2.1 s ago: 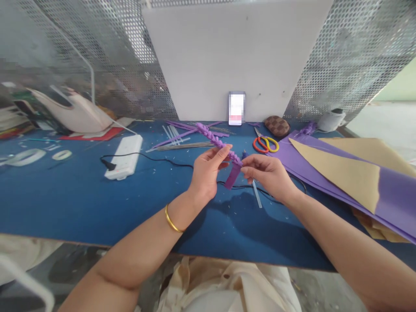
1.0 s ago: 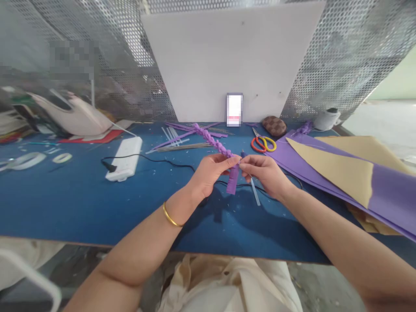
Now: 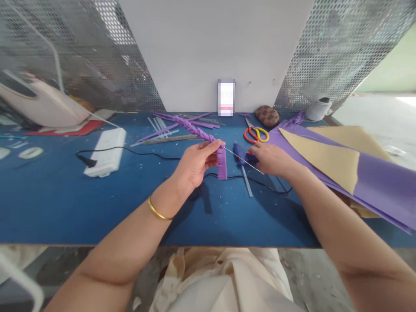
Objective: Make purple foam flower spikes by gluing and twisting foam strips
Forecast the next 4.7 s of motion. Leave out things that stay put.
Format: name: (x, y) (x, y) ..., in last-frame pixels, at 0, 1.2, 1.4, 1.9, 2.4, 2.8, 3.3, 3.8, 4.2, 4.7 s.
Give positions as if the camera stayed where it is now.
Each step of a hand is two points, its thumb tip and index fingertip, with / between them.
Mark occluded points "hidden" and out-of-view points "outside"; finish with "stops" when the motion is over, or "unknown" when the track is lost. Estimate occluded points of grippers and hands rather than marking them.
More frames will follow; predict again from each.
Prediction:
purple foam flower spike on wire stem: (207, 137) (184, 128) (185, 129) (185, 129) (185, 129) (185, 129) (181, 128) (178, 128) (176, 127) (173, 127)
blue hot glue gun: (239, 156) (236, 155) (237, 153) (234, 154) (235, 154) (236, 154) (235, 156) (234, 157) (233, 158) (232, 159)
left hand: (222, 141)/(223, 144) (201, 125)/(204, 132) (203, 127)/(206, 134) (205, 128)/(206, 134) (204, 127)/(206, 134) (202, 127)/(206, 134) (200, 125)/(203, 132) (195, 122)/(200, 131) (193, 122)/(197, 130) (190, 120)/(194, 129)
right hand: (261, 162)/(252, 155) (225, 169)/(234, 163) (225, 168)/(235, 163) (225, 169)/(235, 164) (225, 168)/(239, 165) (225, 168)/(239, 165) (226, 168)/(239, 166) (224, 170)/(240, 167) stops

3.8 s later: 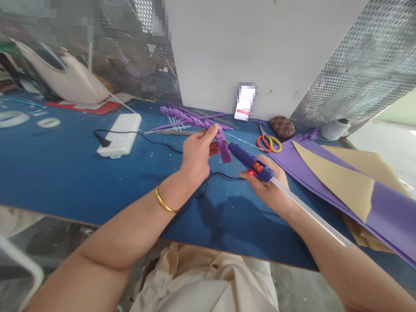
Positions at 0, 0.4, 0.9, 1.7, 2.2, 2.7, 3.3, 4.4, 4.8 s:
purple foam flower spike on wire stem: (202, 124) (199, 123) (197, 122) (196, 122) (198, 123) (229, 140) (246, 147) (260, 148) (257, 148)
left hand: (219, 121)/(221, 131) (218, 121)/(218, 129) (215, 119)/(215, 128) (214, 117)/(214, 127) (219, 122)/(217, 130) (248, 150)/(247, 155) (258, 167)/(254, 168) (261, 175)/(260, 179) (260, 176)/(258, 179)
right hand: (238, 174)/(255, 174) (238, 174)/(255, 176) (238, 176)/(255, 177) (236, 176)/(252, 176) (253, 165)/(255, 161) (261, 167)/(258, 158) (254, 164)/(251, 159) (262, 170)/(262, 169) (253, 170)/(263, 169)

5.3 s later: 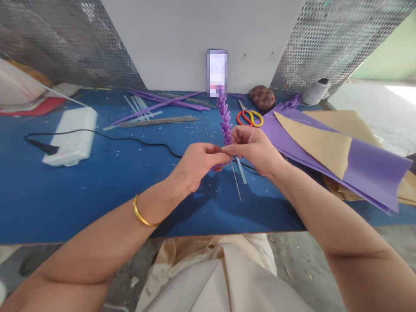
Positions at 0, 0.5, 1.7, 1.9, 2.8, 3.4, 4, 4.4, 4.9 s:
purple foam flower spike on wire stem: (226, 127) (224, 129) (233, 126) (229, 129) (228, 125) (225, 127) (230, 124) (238, 119) (234, 124)
left hand: (235, 158)/(231, 160) (236, 153)/(234, 152) (236, 157)/(235, 162) (237, 160)/(236, 162) (236, 158)/(233, 160) (236, 152)/(233, 155) (240, 157)/(239, 156) (236, 157)/(238, 159) (236, 157)/(235, 162)
right hand: (221, 149)/(238, 147) (233, 144)/(226, 138) (235, 150)/(233, 145) (232, 155)/(234, 149) (222, 152)/(234, 148) (233, 151)/(224, 140) (235, 152)/(228, 143) (238, 148)/(230, 142) (234, 154)/(231, 146)

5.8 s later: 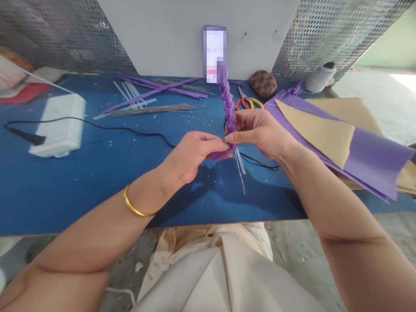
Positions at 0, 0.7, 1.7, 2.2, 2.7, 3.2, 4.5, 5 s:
purple foam flower spike on wire stem: (229, 111) (226, 113) (222, 115) (195, 96) (195, 104) (200, 97) (182, 104) (158, 98)
left hand: (233, 145)/(233, 150) (234, 145)/(232, 147) (238, 143)/(234, 145) (213, 111)/(219, 124) (218, 117)/(220, 119) (216, 121)/(217, 118) (207, 107)/(208, 113) (184, 91)/(186, 101)
right hand: (223, 141)/(234, 136) (222, 132)/(229, 134) (223, 126)/(225, 128) (219, 134)/(222, 137) (224, 135)/(222, 137) (227, 129)/(222, 121) (248, 133)/(241, 126) (245, 136)/(240, 132)

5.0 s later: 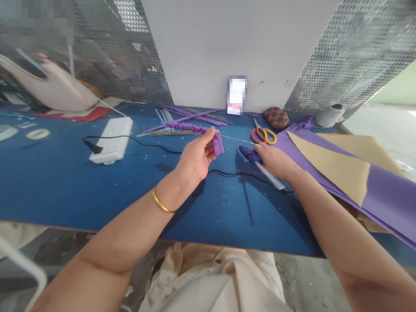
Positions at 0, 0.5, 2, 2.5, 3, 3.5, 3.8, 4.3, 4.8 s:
purple foam flower spike on wire stem: (197, 130) (188, 125) (190, 124) (188, 123) (185, 122) stops
blue hot glue gun: (250, 156) (234, 160) (240, 159) (239, 160) (238, 161) stops
left hand: (217, 127)/(216, 132) (211, 123)/(211, 128) (212, 121)/(213, 127) (207, 119)/(211, 125) (205, 118)/(205, 123) (202, 116)/(203, 122) (200, 115)/(201, 122) stops
right hand: (260, 162)/(255, 158) (238, 169)/(242, 164) (238, 166)/(249, 167) (239, 167)/(249, 168) (236, 168)/(249, 169) (235, 170)/(248, 170) stops

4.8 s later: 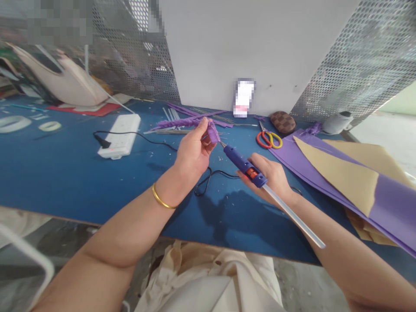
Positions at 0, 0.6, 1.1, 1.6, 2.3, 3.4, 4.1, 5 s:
purple foam flower spike on wire stem: (193, 123) (197, 124) (224, 134) (240, 146) (252, 148) (269, 136) stops
blue hot glue gun: (244, 166) (246, 158) (252, 160) stops
left hand: (208, 115)/(208, 123) (213, 117)/(213, 125) (243, 141)/(240, 144) (259, 165)/(255, 166) (263, 172)/(261, 173) (249, 150)/(248, 151) (258, 159)/(251, 162) (210, 113)/(203, 127)
right hand: (239, 172)/(251, 174) (248, 162)/(252, 162) (265, 164)/(260, 157) (253, 156)/(248, 156) (257, 167)/(256, 161) (271, 149)/(264, 144) (268, 150)/(263, 145) (271, 148)/(266, 144)

